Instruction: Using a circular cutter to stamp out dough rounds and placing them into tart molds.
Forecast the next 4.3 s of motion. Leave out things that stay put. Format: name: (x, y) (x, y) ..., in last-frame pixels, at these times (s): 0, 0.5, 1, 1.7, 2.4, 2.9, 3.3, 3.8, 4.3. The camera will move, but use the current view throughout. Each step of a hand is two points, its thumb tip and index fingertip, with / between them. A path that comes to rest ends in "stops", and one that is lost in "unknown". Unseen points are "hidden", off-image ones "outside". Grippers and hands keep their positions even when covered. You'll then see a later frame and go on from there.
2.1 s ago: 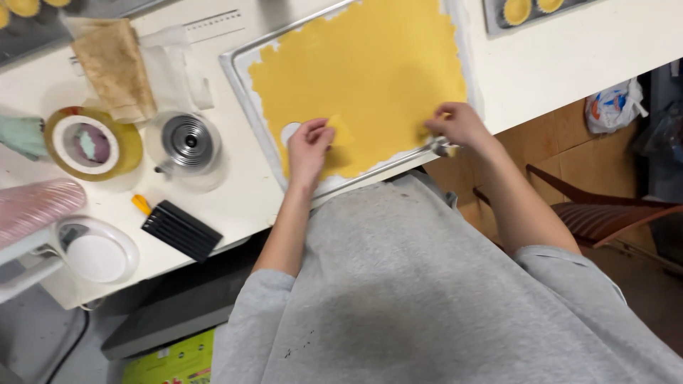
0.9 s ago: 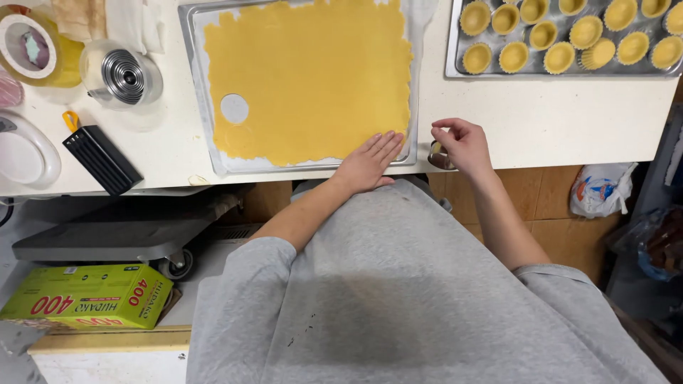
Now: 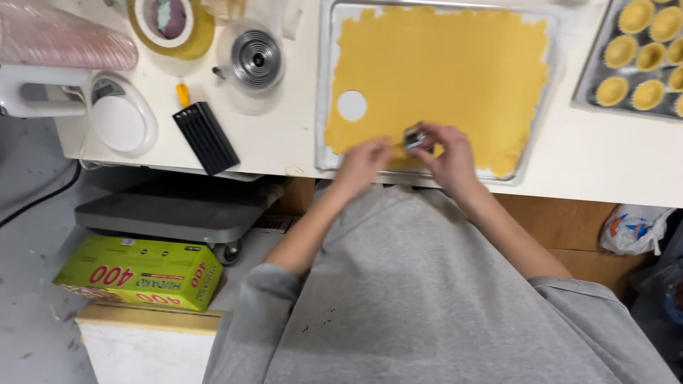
metal ring cutter: (417, 139) (346, 135) (354, 130) (351, 130) (347, 130) (346, 130) (345, 129) (349, 134) (348, 133)
left hand: (389, 151)/(389, 141) (335, 130)/(339, 129) (344, 124)/(349, 114) (338, 127)/(341, 117) (341, 146)/(348, 114) (338, 145)/(348, 116) (336, 143)/(348, 113) (327, 142)/(330, 112) (328, 142)/(330, 112)
right hand: (413, 151)/(421, 127) (350, 157)/(345, 127) (354, 152)/(362, 115) (352, 154)/(360, 114) (346, 150)/(357, 113) (346, 149)/(357, 113) (341, 147)/(356, 118) (351, 149)/(359, 128) (350, 151)/(355, 122)

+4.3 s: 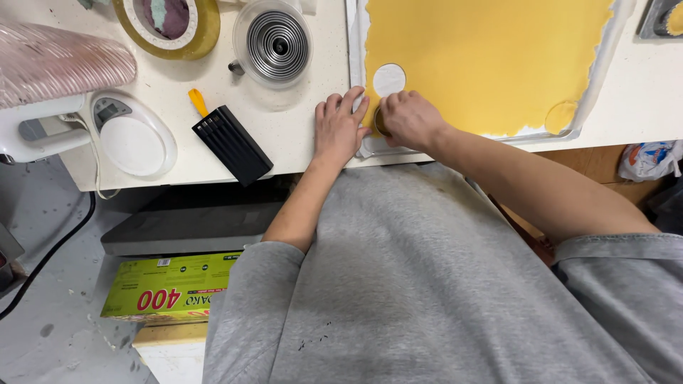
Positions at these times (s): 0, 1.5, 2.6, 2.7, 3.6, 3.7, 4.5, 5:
metal ring cutter: (386, 119) (393, 120) (392, 122) (390, 120) (390, 119) (390, 119) (414, 120) (469, 121)
left hand: (368, 133)/(367, 100) (386, 148)/(397, 124) (385, 149)/(384, 135) (387, 148)/(383, 135) (384, 150)/(377, 141) (383, 149)/(377, 142) (388, 147)/(389, 128) (392, 123)/(392, 100)
right hand: (391, 139)/(394, 106) (394, 140)/(391, 101) (391, 141)/(388, 102) (390, 140)/(387, 103) (388, 145)/(388, 104) (388, 144)/(387, 103) (414, 145)/(416, 102) (456, 136)/(484, 103)

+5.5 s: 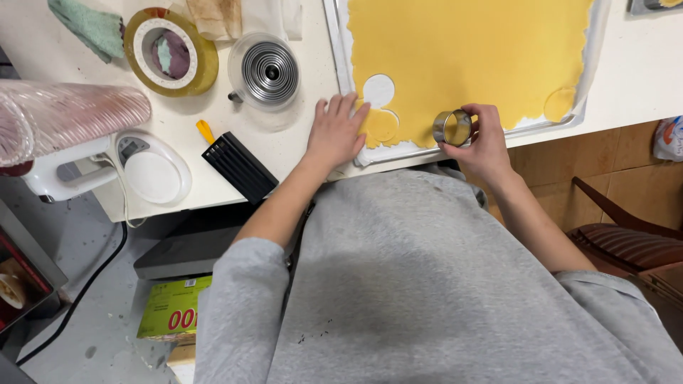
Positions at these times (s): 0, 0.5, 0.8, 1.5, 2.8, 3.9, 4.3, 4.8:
metal ring cutter: (452, 128) (432, 105) (383, 57) (370, 57) hidden hidden hidden (376, 54)
left hand: (360, 134)/(362, 104) (358, 116)/(356, 105) (361, 59)/(358, 42) (354, 58)/(359, 39) (403, 54)/(395, 6) (398, 50)/(399, 18) (397, 50)/(400, 14) (394, 48)/(390, 7)
right hand: (441, 145)/(464, 110) (424, 125)/(439, 83) (389, 84)/(385, 33) (383, 79)/(366, 33) (384, 54)/(377, 14) (333, 80)/(311, 42) (324, 79)/(308, 42) (424, 57)/(441, 28)

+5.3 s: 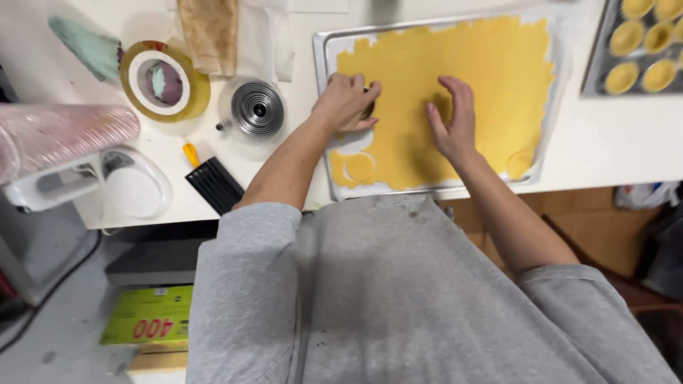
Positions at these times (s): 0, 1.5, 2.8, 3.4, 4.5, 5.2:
metal ring cutter: (363, 107) (370, 88) (362, 95) (356, 113) (356, 128) (360, 127)
yellow dough round: hidden hidden (362, 97) (355, 115) (358, 127) hidden
small dough scrap: hidden hidden hidden (338, 85) (320, 98) (320, 98)
left hand: (374, 123)/(370, 84) (384, 96)/(365, 75) (355, 117)/(335, 82) (341, 98)/(332, 71) (348, 135)/(350, 123) (372, 162)/(365, 126)
right hand: (431, 105)/(442, 81) (442, 116)/(453, 89) (365, 114)/(362, 77) (367, 133)/(348, 100) (362, 146)/(359, 111) (364, 144)/(357, 114)

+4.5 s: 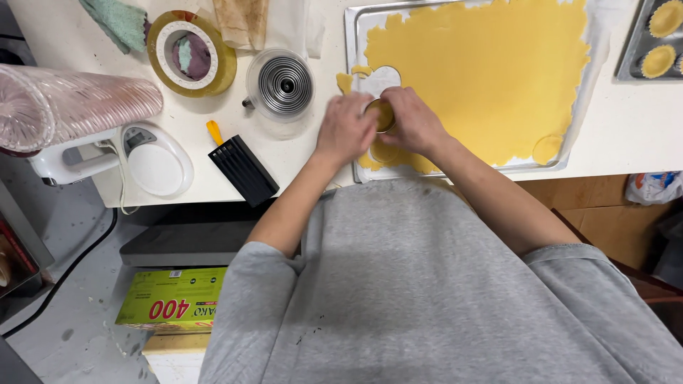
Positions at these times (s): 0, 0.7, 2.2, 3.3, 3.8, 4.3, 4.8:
metal ring cutter: (379, 115) (382, 115) (377, 108) (377, 108) (378, 109) (444, 118) (462, 126)
left hand: (370, 123)/(373, 111) (391, 152)/(385, 115) (389, 142)/(385, 108) (385, 143)/(370, 126) (388, 144)/(380, 122) (376, 124)/(377, 108) (397, 109)/(394, 99)
right hand: (383, 135)/(383, 98) (385, 133)/(380, 101) (381, 127)/(373, 91) (380, 130)/(375, 92) (385, 130)/(376, 92) (439, 139)/(468, 99) (455, 146)/(485, 107)

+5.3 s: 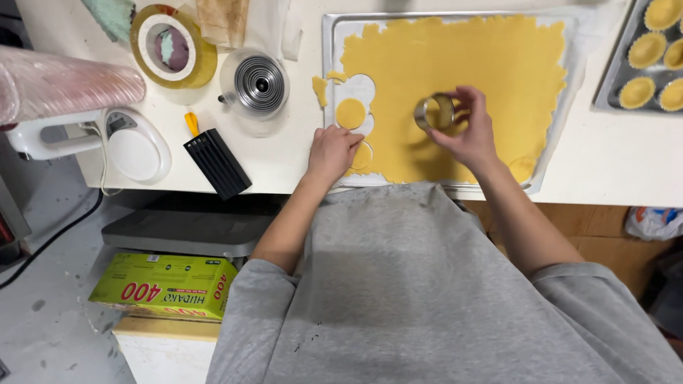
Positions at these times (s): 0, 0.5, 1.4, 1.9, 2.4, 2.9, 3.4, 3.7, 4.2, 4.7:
metal ring cutter: (434, 113) (370, 57) (366, 50) (366, 50) (368, 53) (367, 53) (366, 42) stops
left hand: (358, 142)/(360, 137) (354, 65)/(354, 43) (350, 63)/(352, 32) (352, 53)/(348, 30) (351, 47)/(353, 42) (350, 48)/(354, 40) (349, 40)/(353, 31) stops
right hand: (429, 130)/(459, 90) (375, 82)/(376, 29) (392, 79)/(395, 22) (385, 78)/(388, 37) (374, 85)/(382, 30) (374, 82)/(379, 36) (380, 74)/(381, 26) stops

